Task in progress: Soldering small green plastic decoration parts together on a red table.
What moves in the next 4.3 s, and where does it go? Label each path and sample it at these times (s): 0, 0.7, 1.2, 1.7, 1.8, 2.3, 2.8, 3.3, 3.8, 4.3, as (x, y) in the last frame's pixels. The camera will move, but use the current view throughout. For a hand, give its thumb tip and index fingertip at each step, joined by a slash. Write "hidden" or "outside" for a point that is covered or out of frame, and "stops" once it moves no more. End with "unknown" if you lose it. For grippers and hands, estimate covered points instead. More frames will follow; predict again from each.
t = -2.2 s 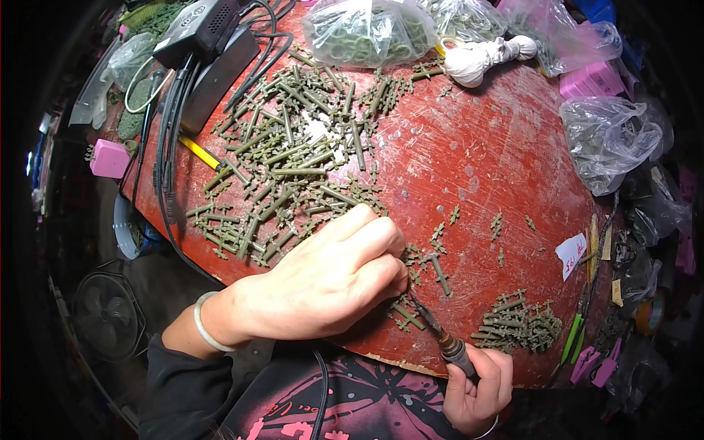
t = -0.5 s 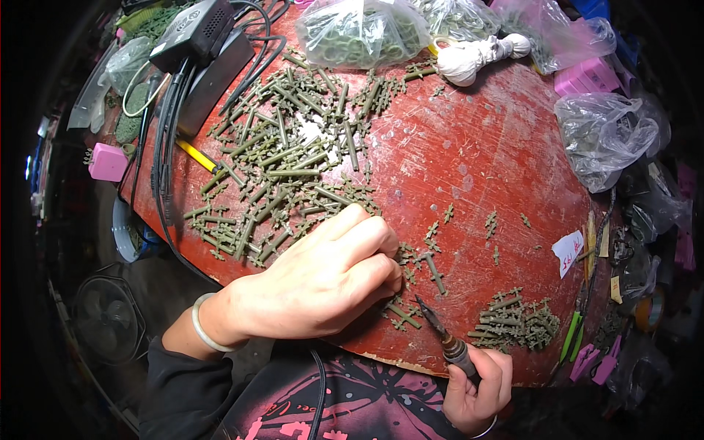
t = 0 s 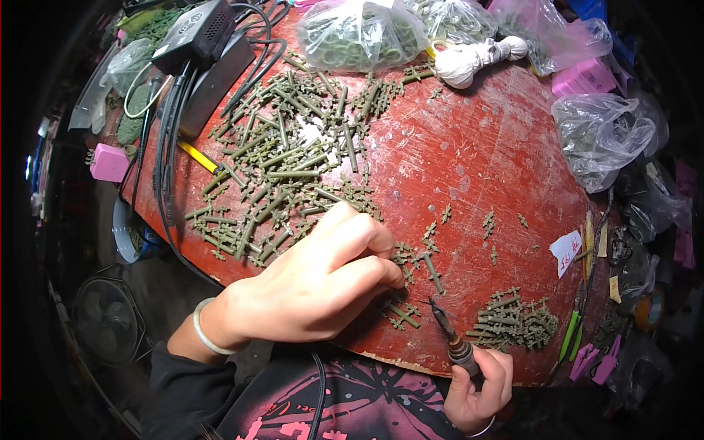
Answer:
soldering iron: (458, 346) (463, 347) (464, 345) (460, 345) (460, 345) (473, 340) (477, 345) (434, 343) stops
green plastic stem with cross sprigs: (401, 315) (396, 311) (376, 309) (382, 309) stops
left hand: (379, 291)/(394, 282) (386, 355)/(419, 342) (363, 350)/(390, 341) (373, 346)/(379, 325) (374, 344)/(381, 324) (377, 338)/(380, 323) stops
right hand: (451, 364)/(473, 349) (450, 365)/(477, 348) (451, 365)/(478, 347) (449, 363)/(475, 345) (454, 364)/(476, 348) (469, 360)/(488, 349) (473, 359)/(493, 350) (436, 362)/(456, 346) stops

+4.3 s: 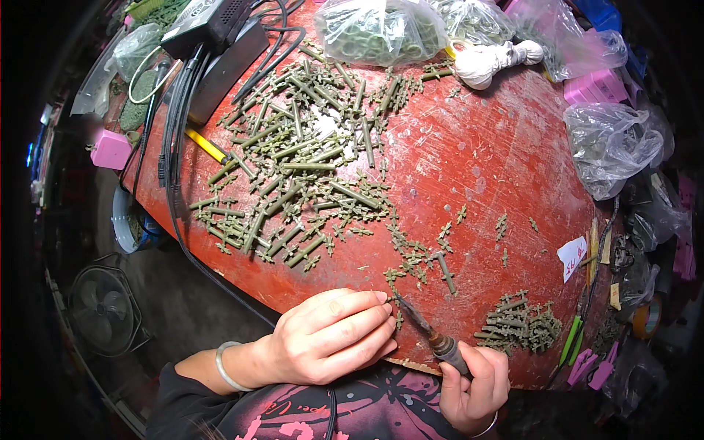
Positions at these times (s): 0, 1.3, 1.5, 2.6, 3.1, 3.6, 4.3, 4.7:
soldering iron: (439, 342) (440, 343) (440, 343) (417, 300) (422, 295) (448, 303) (556, 324) (579, 330)
green plastic stem with cross sprigs: (395, 310) (395, 309) (395, 309) (392, 311) (390, 310) (398, 325) (539, 329) (546, 330)
left hand: (388, 337)/(391, 324) (388, 337)/(391, 323) (388, 338)/(391, 323) (327, 302)/(305, 314) (326, 303)/(305, 314) (333, 299)/(308, 314) (315, 293)/(298, 308) (313, 294)/(299, 307)
right hand: (439, 361)/(462, 344) (437, 362)/(460, 343) (442, 362)/(462, 346) (391, 338)/(427, 322) (399, 332)/(430, 318) (409, 344)/(445, 327) (501, 351)/(537, 339) (536, 348)/(561, 345)

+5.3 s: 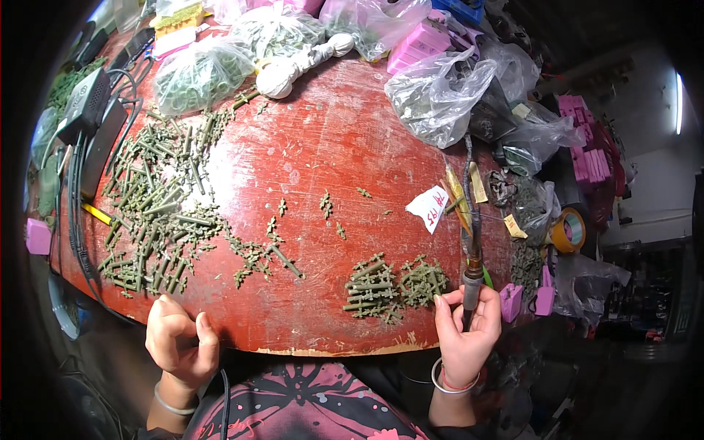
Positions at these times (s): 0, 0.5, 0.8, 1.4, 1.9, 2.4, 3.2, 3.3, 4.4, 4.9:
soldering iron: (474, 267) (473, 297) (365, 320) (372, 319) (371, 321) (264, 267) (327, 323) stops
green plastic stem piece: hidden hidden hidden hidden (240, 306) (267, 317) (263, 299) stops
green plastic rod: hidden hidden hidden (231, 278) (216, 276) stops
left hand: (196, 313)/(190, 327) (219, 311)/(206, 324) (210, 268)/(196, 231) (213, 293)/(203, 263) (227, 321)/(218, 307) (253, 345)/(256, 321) (242, 330)/(251, 303) (241, 328)/(250, 301) (246, 327)/(254, 303) (247, 326)/(254, 303)
right hand: (437, 300)/(461, 290) (427, 324)/(456, 311) (343, 346)/(364, 324) (346, 338)/(366, 325) (346, 339)/(365, 327) (281, 299)/(280, 280) (329, 343)/(343, 316) stops

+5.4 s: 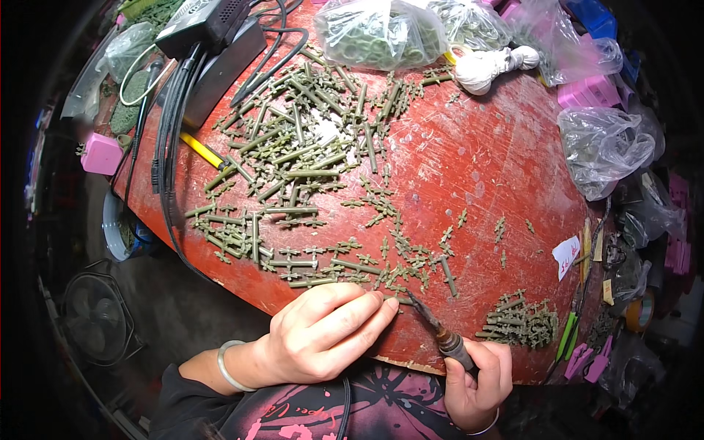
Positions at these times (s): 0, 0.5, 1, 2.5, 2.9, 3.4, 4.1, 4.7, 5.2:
right hand: (441, 358)/(465, 339) (440, 357)/(462, 339) (439, 357)/(461, 339) (456, 353)/(471, 342) stops

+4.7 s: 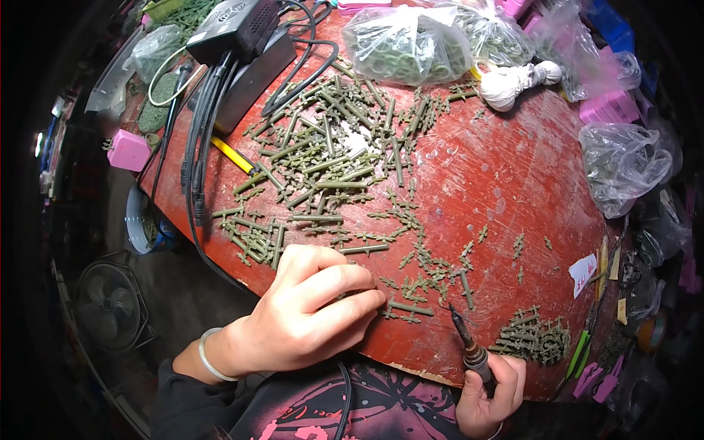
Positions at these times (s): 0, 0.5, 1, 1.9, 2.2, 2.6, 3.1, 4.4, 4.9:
soldering iron: (473, 352) (473, 351) (475, 352) (472, 353) (471, 352) (447, 344) (440, 337) (439, 335) (447, 338)
green plastic stem piece: (411, 309) (411, 309) (411, 309) (411, 309) (411, 308) (399, 306) (398, 305) (397, 301) (401, 300)
left hand: (354, 315)/(377, 296) (359, 308)/(385, 294) (361, 295)/(393, 280) (377, 320)/(385, 311) (375, 318)/(381, 306) (362, 311)/(372, 298) (359, 312)/(371, 298) (358, 308)/(376, 298) (363, 310)/(380, 302)
right hand: (468, 368)/(487, 356) (466, 367)/(486, 354) (469, 365)/(486, 355) (469, 365)/(484, 356) (458, 370)/(484, 352) (443, 363)/(467, 345) (439, 357)/(460, 340) stops

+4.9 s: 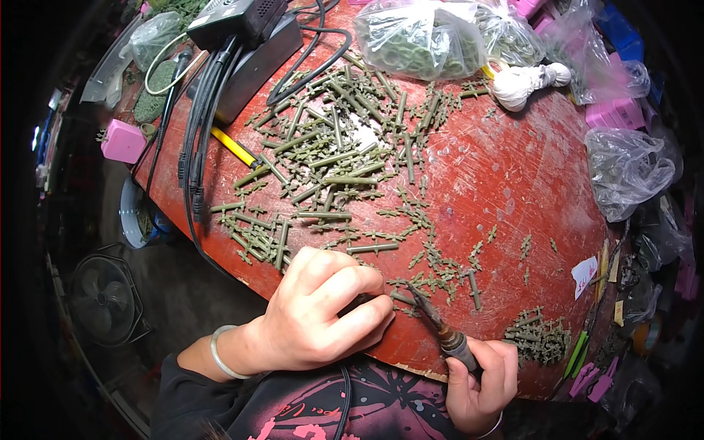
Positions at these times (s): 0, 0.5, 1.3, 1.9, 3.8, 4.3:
soldering iron: (450, 338) (441, 275) (400, 256) (440, 299) (448, 337) (447, 337)
left hand: (366, 310)/(386, 302) (366, 320)/(379, 308) (369, 316)/(386, 309) (382, 312)/(384, 306) unknown
right hand: (441, 358)/(466, 339) (441, 315)/(451, 291) (419, 300)/(423, 268) (433, 330)/(455, 300) (449, 358)/(466, 336) (446, 359)/(465, 335)

